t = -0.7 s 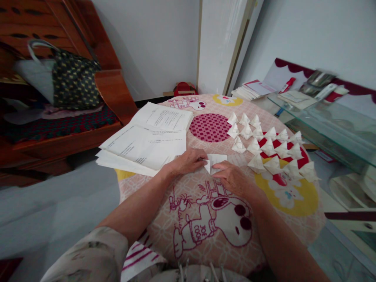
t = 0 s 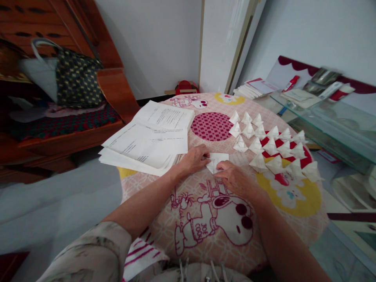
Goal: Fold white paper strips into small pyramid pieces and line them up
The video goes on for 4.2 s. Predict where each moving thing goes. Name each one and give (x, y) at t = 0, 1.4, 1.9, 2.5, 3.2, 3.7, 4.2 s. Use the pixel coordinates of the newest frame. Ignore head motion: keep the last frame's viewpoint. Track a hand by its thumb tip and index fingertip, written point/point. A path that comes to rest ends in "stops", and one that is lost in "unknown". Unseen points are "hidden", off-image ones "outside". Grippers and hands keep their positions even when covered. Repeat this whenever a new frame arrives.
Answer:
left hand: (207, 160)/(208, 160) (207, 159)/(207, 159) (207, 159)/(207, 159) (209, 165)/(209, 162) (197, 156)/(206, 157) (199, 160)/(206, 163) (200, 160)/(206, 163)
right hand: (223, 177)/(217, 184) (218, 177)/(214, 184) (219, 178)/(212, 181) (219, 177)/(213, 182) (219, 176)/(212, 179) (212, 171)/(209, 174) (219, 177)/(217, 180)

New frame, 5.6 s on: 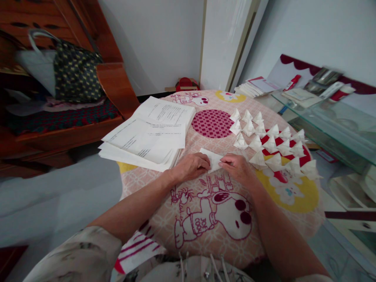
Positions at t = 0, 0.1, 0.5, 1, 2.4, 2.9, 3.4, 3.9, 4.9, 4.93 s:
left hand: (208, 170)/(211, 173) (206, 172)/(211, 175) (204, 174)/(210, 178) (204, 174)/(213, 173) (204, 176)/(211, 178) (206, 178)/(210, 179) stops
right hand: (220, 163)/(222, 169) (220, 163)/(221, 168) (218, 162)/(218, 165) (218, 162)/(218, 165) (218, 160)/(219, 165) (218, 160)/(218, 164) (217, 160)/(218, 165) (222, 161)/(220, 164) (234, 159)/(230, 160) (233, 159)/(229, 159)

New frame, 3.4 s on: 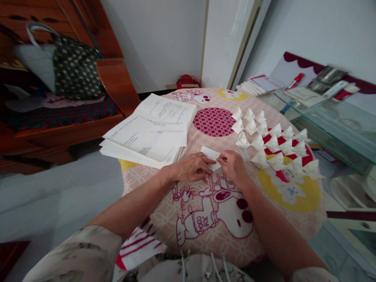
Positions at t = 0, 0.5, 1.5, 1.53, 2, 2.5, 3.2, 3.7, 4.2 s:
left hand: (208, 176)/(212, 178) (208, 178)/(211, 179) (208, 178)/(211, 178) (208, 178)/(211, 177) (209, 178)/(212, 178) (208, 178)/(214, 175) (208, 179)/(217, 172) stops
right hand: (219, 159)/(220, 163) (224, 160)/(222, 163) (236, 158)/(232, 158) (234, 157)/(230, 158) (221, 163)/(218, 159) (224, 161)/(221, 157) (225, 158)/(221, 154) (224, 157)/(221, 158) (222, 158)/(218, 160)

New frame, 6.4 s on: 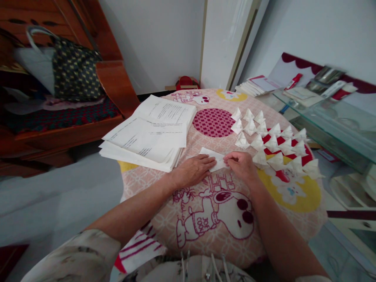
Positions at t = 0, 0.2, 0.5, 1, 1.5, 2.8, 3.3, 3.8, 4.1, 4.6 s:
left hand: (211, 173)/(217, 165) (210, 173)/(217, 166) (211, 173)/(217, 168) (210, 173)/(217, 167) (210, 173)/(217, 167) (208, 157)/(203, 157) (204, 152)/(208, 153) (202, 169)/(208, 170) (205, 168)/(205, 171) (202, 161)/(200, 164)
right hand: (229, 160)/(224, 160) (230, 152)/(228, 152) (219, 159)/(218, 160) (221, 163)/(224, 163) (220, 159)/(221, 159) (227, 160)/(228, 151) (229, 155)/(227, 156) (222, 171)/(219, 175) (220, 170)/(219, 177) (223, 165)/(219, 163)

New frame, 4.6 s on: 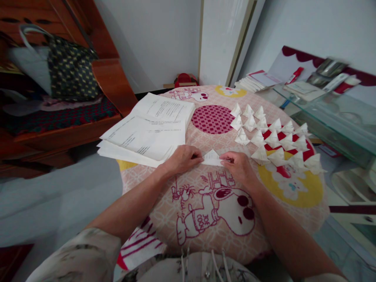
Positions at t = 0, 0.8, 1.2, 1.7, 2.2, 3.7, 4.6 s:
left hand: (201, 159)/(200, 162) (201, 159)/(197, 161) (201, 159)/(197, 161) (205, 164)/(212, 166) (208, 167)/(216, 166) (203, 161)/(210, 163) (192, 161)/(204, 157)
right hand: (223, 162)/(219, 160) (224, 162)/(220, 161) (224, 162)/(221, 161) (225, 162)/(222, 161) (230, 157)/(225, 156) (214, 164)/(213, 164) (214, 164)/(214, 164)

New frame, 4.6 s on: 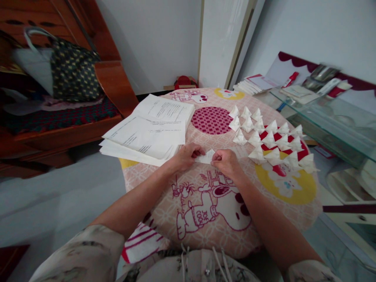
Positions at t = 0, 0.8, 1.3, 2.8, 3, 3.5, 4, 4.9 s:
folded white paper: (207, 157) (215, 150) (211, 129) (212, 136) (213, 136) (212, 137) (208, 134) (209, 138)
left hand: (191, 160)/(203, 156) (213, 141)/(213, 135) (208, 129)/(206, 126) (210, 129)/(206, 131) (210, 128)/(207, 132) (210, 130)/(206, 133) (207, 134)/(201, 131) (207, 132)/(207, 137)
right hand: (213, 163)/(212, 163) (218, 144)/(219, 147) (216, 129)/(216, 135) (214, 131)/(213, 133) (214, 132)/(213, 135) (212, 132)/(212, 136) (213, 131)/(214, 140) (211, 127)/(209, 132)

